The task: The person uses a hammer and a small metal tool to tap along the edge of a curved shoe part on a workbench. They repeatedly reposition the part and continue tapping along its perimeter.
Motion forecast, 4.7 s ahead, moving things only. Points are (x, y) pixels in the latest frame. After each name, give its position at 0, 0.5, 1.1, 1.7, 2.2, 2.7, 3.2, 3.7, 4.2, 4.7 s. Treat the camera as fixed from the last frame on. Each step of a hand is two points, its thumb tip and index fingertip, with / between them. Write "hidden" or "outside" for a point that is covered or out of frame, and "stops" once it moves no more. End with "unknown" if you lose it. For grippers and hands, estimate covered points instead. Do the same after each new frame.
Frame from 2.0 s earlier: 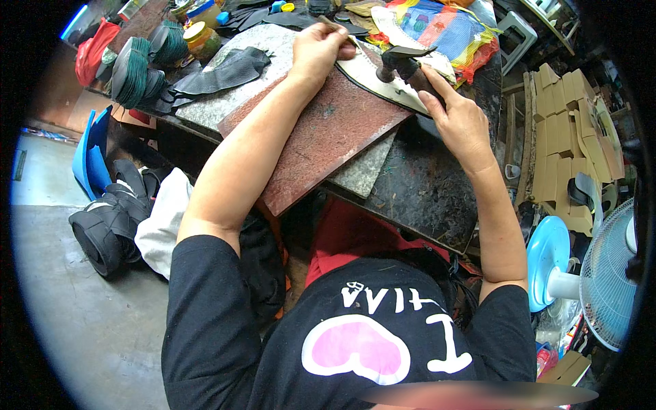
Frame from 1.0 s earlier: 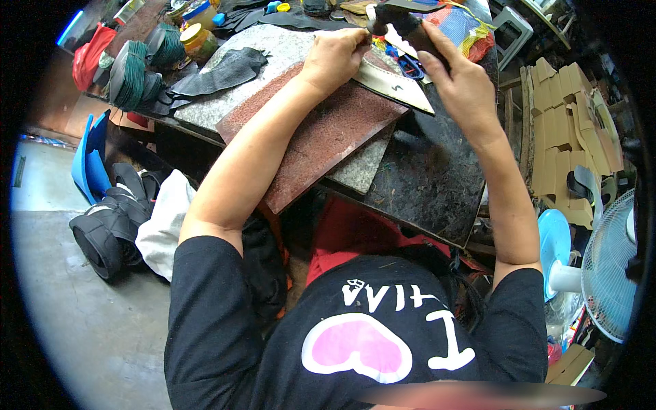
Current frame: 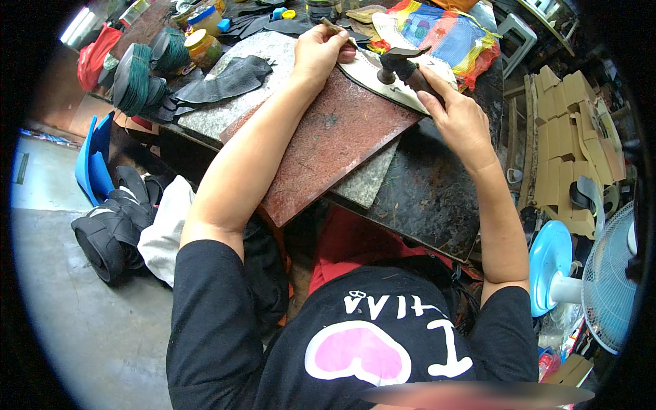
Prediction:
cobbler's hammer with dark handle: (408, 71) (415, 61) (408, 72) (410, 68) (421, 54) (414, 75) (499, 18) (413, 71) (412, 70) (458, 8)
small metal punch tool: (334, 28) (356, 35) (358, 35) (358, 36) (361, 37) (349, 34) (374, 41) (353, 33) (340, 31) (367, 36)
left hand: (349, 33)/(351, 34) (362, 43)/(357, 36) (360, 39)/(357, 37) (365, 45)/(358, 37) (366, 44)/(360, 39) (358, 41)/(358, 42) (374, 51)/(370, 44) (356, 37)/(354, 33) (350, 37)/(350, 39) (368, 44)/(363, 36)
right hand: (420, 92)/(424, 70) (429, 76)/(432, 52) (422, 88)/(423, 64) (427, 81)/(428, 62) (432, 77)/(436, 52) (427, 99)/(429, 74) (457, 44)/(464, 12) (428, 90)/(431, 68) (426, 92)/(429, 69) (443, 32)/(448, 6)

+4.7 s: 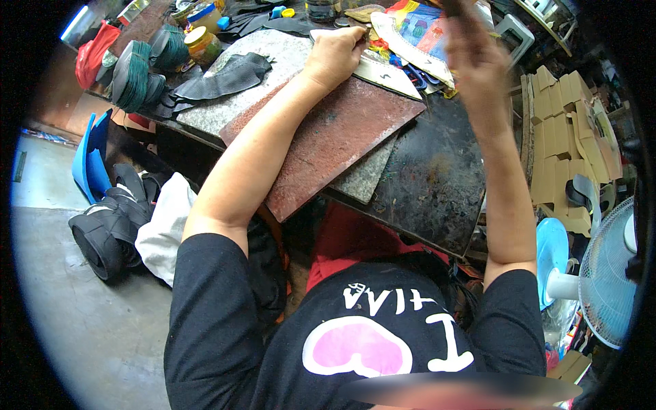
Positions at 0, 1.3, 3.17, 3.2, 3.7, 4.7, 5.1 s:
cobbler's hammer with dark handle: (455, 8) (410, 32) (401, 55) (400, 62) (400, 65) (415, 45) (398, 63)
small metal punch tool: (365, 35) (367, 39) (343, 29) (336, 28) (335, 29) (343, 26) (321, 24)
curved cream shoe part with dark edge: (379, 74) (379, 74) (367, 69) (364, 66) (361, 67) (356, 65) (351, 66)
left hand: (367, 42)/(361, 35) (369, 45)/(363, 36) (348, 32)/(347, 32) (344, 31)/(345, 32) (344, 33)/(344, 35) (347, 36)/(346, 31) (332, 29)/(334, 29)
right hand: (440, 31)/(446, 6) (435, 41)/(438, 13) (415, 69)/(419, 43) (413, 77)/(416, 52) (411, 84)/(416, 62) (423, 69)/(425, 44) (409, 82)/(411, 57)

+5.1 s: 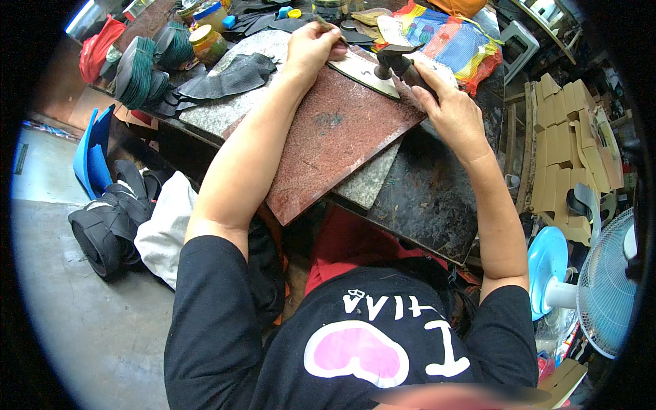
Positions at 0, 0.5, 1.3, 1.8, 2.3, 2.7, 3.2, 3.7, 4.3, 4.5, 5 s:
cobbler's hammer with dark handle: (404, 69) (405, 67) (405, 68) (412, 47) (414, 54) (406, 70) (498, 23) (408, 69) (432, 23) (466, 17) (405, 65)
small metal punch tool: (328, 27) (342, 31) (327, 30) (351, 33) (356, 34) (341, 32) (365, 39) (336, 31) (362, 38) (373, 40) (336, 28)
curved cream shoe part with dark edge: (357, 70) (360, 71) (357, 68) (364, 71) (364, 71) (361, 71) (368, 73) (360, 70) (370, 73) (370, 73) (354, 61)
left hand: (339, 31)/(341, 32) (351, 40)/(350, 38) (339, 32)/(341, 34) (357, 43)/(353, 37) (359, 44)/(353, 38) (351, 38)/(351, 39) (368, 47)/(365, 38) (347, 33)/(350, 37) (365, 45)/(361, 37) (372, 49)/(370, 41) (344, 31)/(343, 30)
right hand: (414, 88)/(418, 62) (414, 81)/(419, 58) (413, 87)/(418, 64) (426, 66)/(429, 39) (422, 77)/(425, 51) (417, 91)/(420, 67) (480, 28)/outside (418, 90)/(422, 67) (446, 53)/(449, 26) (451, 39)/(458, 8) (415, 85)/(418, 63)

